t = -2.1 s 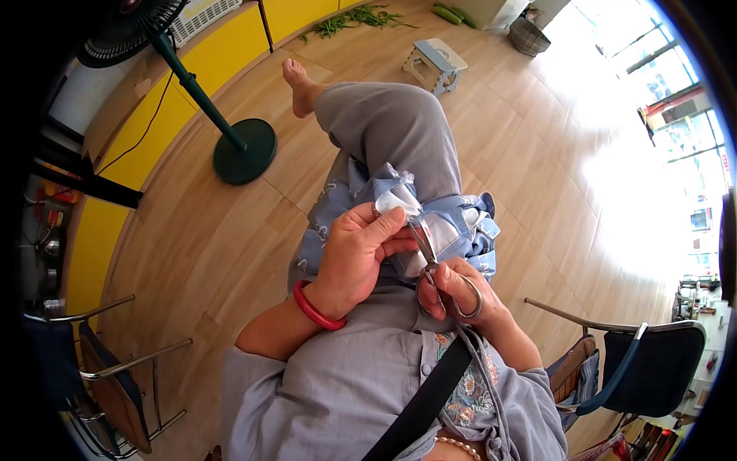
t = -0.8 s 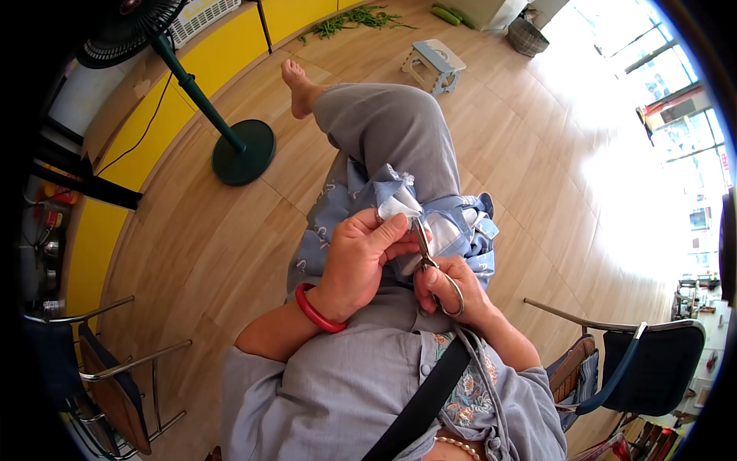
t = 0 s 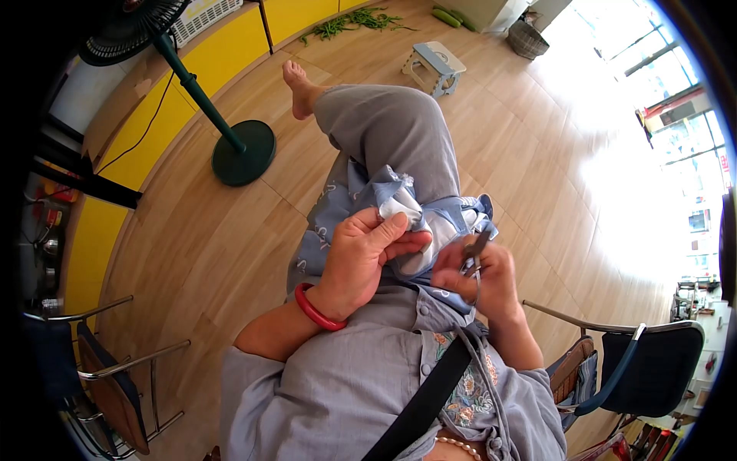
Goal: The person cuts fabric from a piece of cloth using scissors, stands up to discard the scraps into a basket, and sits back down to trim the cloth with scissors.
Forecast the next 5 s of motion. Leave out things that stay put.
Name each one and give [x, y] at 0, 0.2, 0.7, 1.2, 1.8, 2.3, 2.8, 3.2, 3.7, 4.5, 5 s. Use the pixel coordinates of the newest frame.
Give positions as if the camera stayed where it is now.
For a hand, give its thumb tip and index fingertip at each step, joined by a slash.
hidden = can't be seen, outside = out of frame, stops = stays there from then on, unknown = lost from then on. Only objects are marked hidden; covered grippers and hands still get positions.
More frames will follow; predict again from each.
metal scissors: [473, 256] [477, 224] [470, 239] [476, 232] [441, 271] [438, 268] [437, 268] [435, 265] [431, 261] [463, 238] [454, 247]
right hand: [430, 282]/[448, 266] [440, 238]/[450, 208] [438, 256]/[452, 249] [450, 248]/[459, 245] [455, 264]/[443, 311] [450, 263]/[441, 308] [447, 266]/[440, 308] [440, 268]/[436, 307] [423, 277]/[426, 295] [434, 250]/[455, 239] [427, 265]/[444, 258]

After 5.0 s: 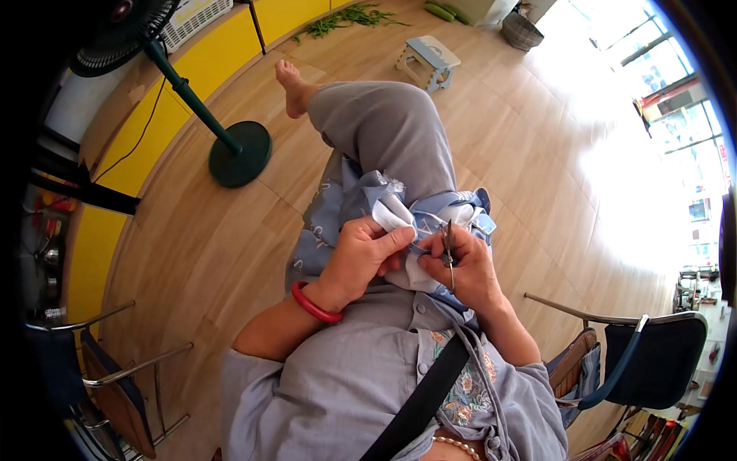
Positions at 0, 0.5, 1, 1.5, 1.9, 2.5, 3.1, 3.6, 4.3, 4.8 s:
metal scissors: [449, 244] [462, 232] [452, 236] [458, 223] [454, 273] [430, 259] stops
left hand: [413, 233]/[412, 237] [385, 209]/[399, 213] [402, 226]/[408, 222] [389, 214]/[399, 209] [389, 206]/[401, 203] stops
right hand: [422, 263]/[439, 256] [432, 253]/[447, 246] [424, 255]/[438, 248] [428, 241]/[447, 235] [474, 275]/[448, 306] [433, 258]/[430, 302] [432, 260]/[430, 301] [429, 263]/[429, 297] [426, 265]/[432, 302] [424, 265]/[427, 296]

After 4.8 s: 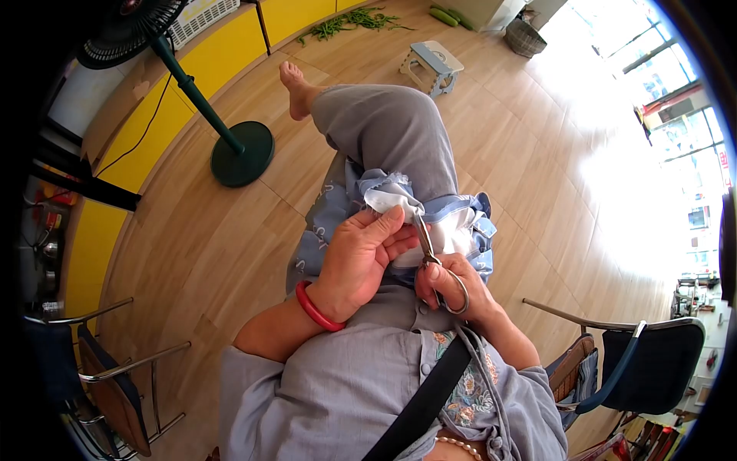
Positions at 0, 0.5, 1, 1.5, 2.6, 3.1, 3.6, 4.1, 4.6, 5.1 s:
metal scissors: [430, 258] [442, 253] [461, 235] [466, 237] [499, 235] [437, 267] [434, 265] [429, 263] [431, 261] [465, 242]
left hand: [390, 210]/[405, 206] [394, 211]/[409, 210] [401, 215]/[413, 216] [399, 213]/[412, 215] [400, 212]/[409, 213] [401, 210]/[408, 210] [401, 212]/[409, 210] [401, 213]/[410, 212] [404, 215]/[412, 215] [406, 216]/[413, 218]
right hand: [428, 267]/[429, 297] [431, 264]/[432, 290] [435, 241]/[453, 224] [434, 252]/[448, 245] [480, 243]/[469, 253] [444, 269]/[437, 309] [440, 267]/[436, 306] [421, 273]/[426, 300] [426, 272]/[428, 297] [434, 247]/[455, 240]

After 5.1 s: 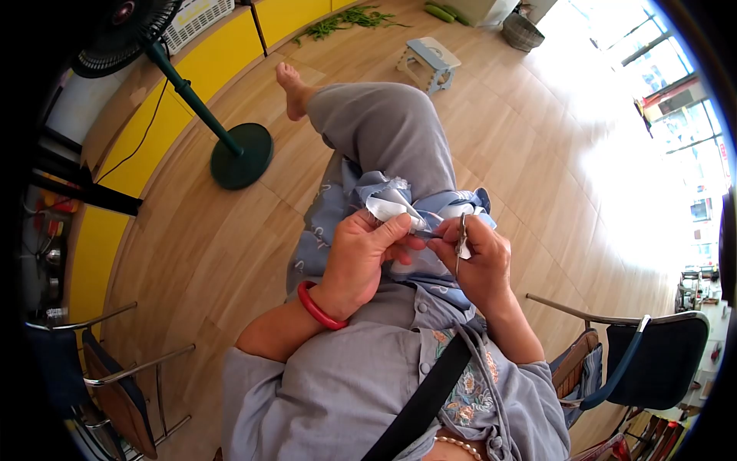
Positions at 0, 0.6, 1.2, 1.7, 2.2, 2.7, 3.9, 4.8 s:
metal scissors: [463, 239] [462, 231] [466, 218] [449, 263] [438, 262] hidden [481, 224] [477, 230]
right hand: [431, 244]/[453, 237] [433, 252]/[445, 247] [442, 229]/[452, 226] [471, 264]/[446, 302] [448, 260]/[438, 304] unknown

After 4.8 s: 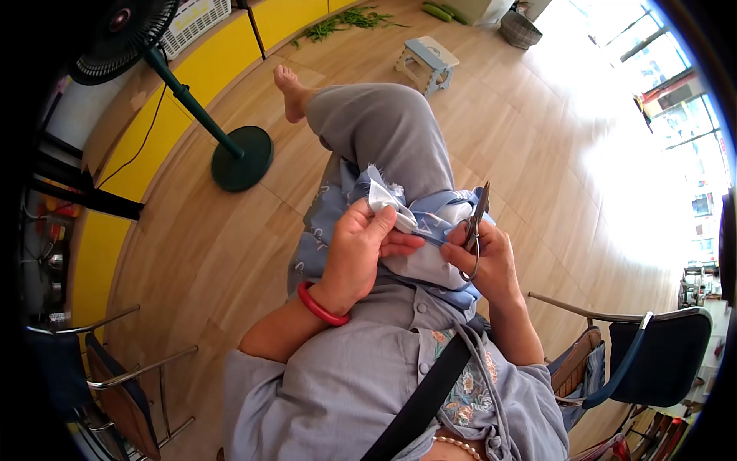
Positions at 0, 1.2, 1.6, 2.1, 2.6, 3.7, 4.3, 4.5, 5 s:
metal scissors: [473, 228] [476, 258] [438, 267] [437, 264] [437, 264] [431, 261] [473, 223] [461, 233] [462, 224]
right hand: [444, 247]/[457, 246] [490, 262]/[460, 287] [448, 269]/[443, 310] [445, 265]/[440, 305] [445, 267]/[441, 303] [412, 274]/[430, 289] [440, 242]/[460, 233] [434, 245]/[448, 237] [431, 245]/[448, 236]

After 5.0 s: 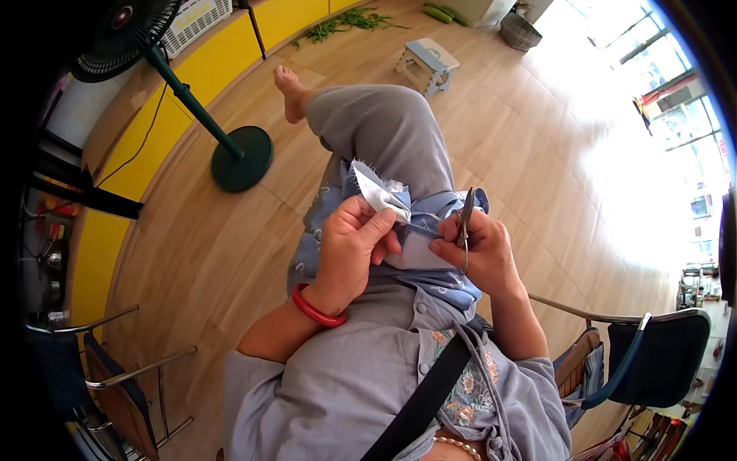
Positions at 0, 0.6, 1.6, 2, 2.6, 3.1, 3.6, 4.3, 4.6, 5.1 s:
metal scissors: [464, 226] [436, 230] [438, 226] [445, 210] [425, 134] [444, 129] [474, 163] [486, 221] [459, 222] [459, 223]
blue and white patterned cloth: [409, 234] [408, 235] [406, 238] [407, 231] [414, 190] [422, 168] [441, 188] [434, 201] [430, 205] hidden
left hand: [393, 211]/[395, 215] [389, 213]/[397, 219] [397, 229]/[396, 231] [391, 210]/[392, 204] [393, 128]/[394, 143] [400, 123]/[403, 133] [429, 133]/[438, 143] [426, 147]/[434, 159] [422, 150]/[434, 161] unknown
right hand: [433, 246]/[450, 238] [420, 246]/[417, 236] [420, 248]/[419, 244] [424, 226]/[424, 223] [422, 151]/[423, 148] [433, 143]/[433, 147] [459, 170]/[459, 175] [502, 220]/[471, 257] [477, 222]/[454, 270] [473, 221]/[453, 269]

